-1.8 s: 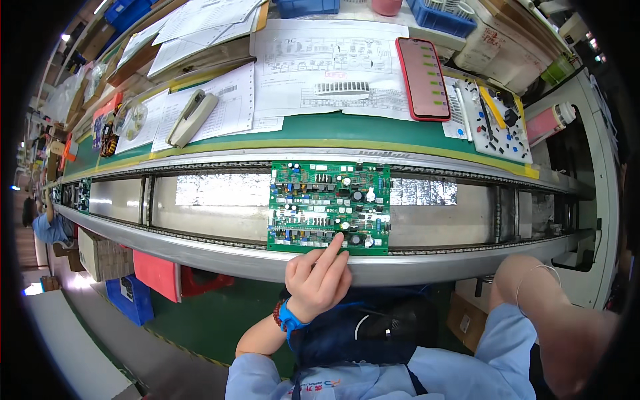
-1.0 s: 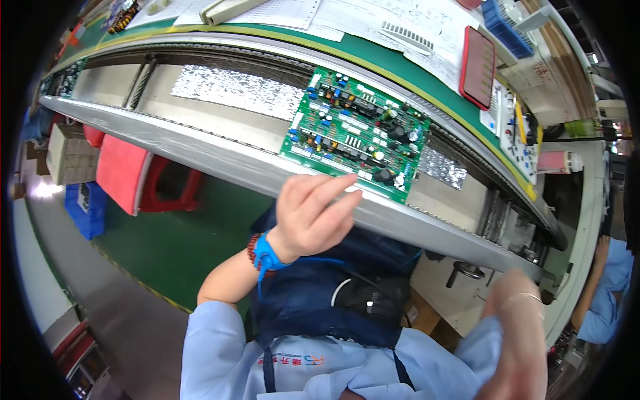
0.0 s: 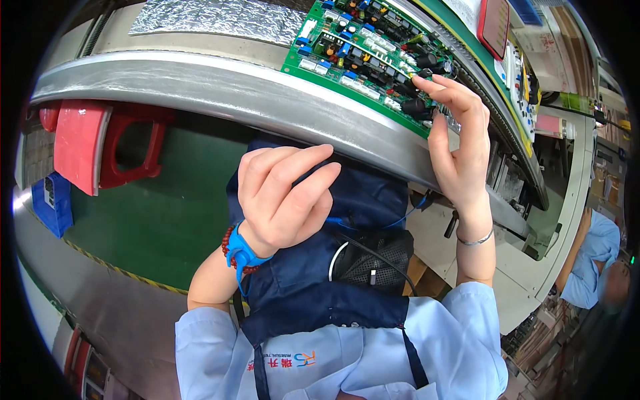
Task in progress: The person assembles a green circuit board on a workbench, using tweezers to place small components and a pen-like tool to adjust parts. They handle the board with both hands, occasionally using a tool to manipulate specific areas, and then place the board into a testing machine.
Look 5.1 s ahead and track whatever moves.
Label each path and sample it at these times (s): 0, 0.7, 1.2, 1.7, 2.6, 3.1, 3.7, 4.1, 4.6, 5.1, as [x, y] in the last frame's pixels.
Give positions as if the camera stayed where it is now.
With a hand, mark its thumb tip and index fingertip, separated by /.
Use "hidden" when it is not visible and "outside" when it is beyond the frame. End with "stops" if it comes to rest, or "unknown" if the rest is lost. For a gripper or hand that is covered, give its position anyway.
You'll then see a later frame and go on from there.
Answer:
green circuit board: [375, 52] [375, 52] [375, 52] [371, 64] [427, 88] stops
left hand: [310, 179]/[335, 163] [359, 164]/[385, 147] [354, 143]/[379, 125] [267, 80]/[257, 42] [344, 112]/[354, 82] [367, 164]/[396, 156] [370, 169]/[391, 159] [371, 158]/[393, 145] [361, 160]/[387, 143] [356, 148]/[374, 131]
right hand: [438, 117]/[435, 95] [462, 130]/[460, 116] [445, 145]/[446, 132] [451, 141]/[451, 124] [469, 150]/[472, 135] [470, 148]/[470, 134] [468, 148]/[468, 135] stops

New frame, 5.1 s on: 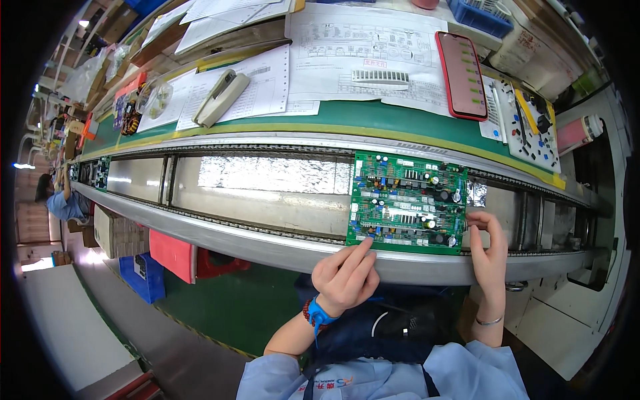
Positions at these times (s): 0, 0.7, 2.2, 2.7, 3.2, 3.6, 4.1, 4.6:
left hand: [365, 263]/[371, 251] [363, 260]/[371, 251] [353, 237]/[372, 216] [352, 239]/[371, 217] [336, 267]/[347, 257] [340, 260]/[351, 248] stops
right hand: [474, 229]/[472, 217] [429, 246]/[428, 229] [388, 228]/[388, 222] [392, 236]/[388, 215] [432, 265]/[424, 254] [430, 268]/[420, 257] [431, 276]/[418, 265] [423, 283]/[412, 273]

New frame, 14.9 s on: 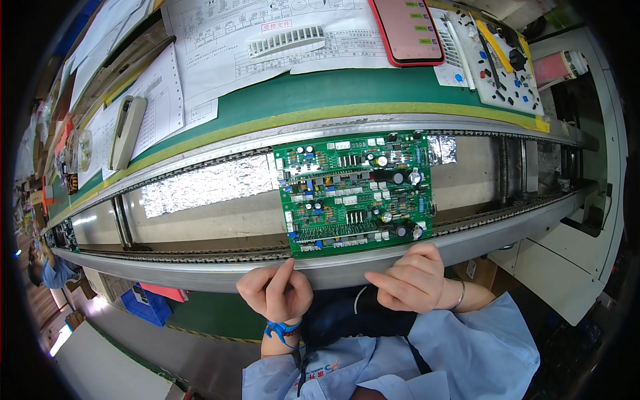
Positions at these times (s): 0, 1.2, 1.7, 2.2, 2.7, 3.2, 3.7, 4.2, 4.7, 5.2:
black tweezers: [487, 56] [487, 56] [487, 56] [487, 56] [487, 56] [487, 56] [487, 56] [490, 59] [525, 50] [483, 61]
right hand: [385, 280]/[371, 275] [440, 212]/[430, 191] [418, 227]/[410, 208] [417, 235]/[409, 210] [418, 234]/[410, 210] [422, 229]/[412, 207] [420, 230]/[409, 209] [505, 84]/[513, 86] [545, 57]/[548, 57] [477, 64]/[481, 59]

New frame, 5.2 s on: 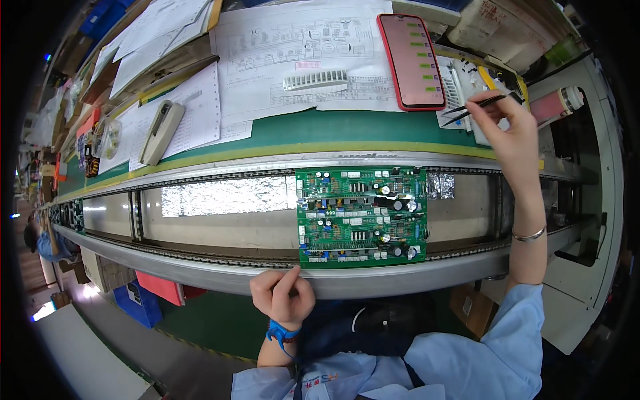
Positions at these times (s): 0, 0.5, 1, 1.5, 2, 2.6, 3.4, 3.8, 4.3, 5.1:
black tweezers: [476, 107] [481, 195] [464, 202] [448, 234] [441, 239] [439, 237] [455, 193] [451, 206] [448, 209] [445, 209]
right hand: [471, 110]/[476, 104] [444, 201]/[446, 191] [429, 214]/[425, 206] [418, 244]/[420, 232] [420, 244]/[420, 237] [416, 244]/[416, 236] [441, 204]/[435, 194] [437, 215]/[428, 207] stops

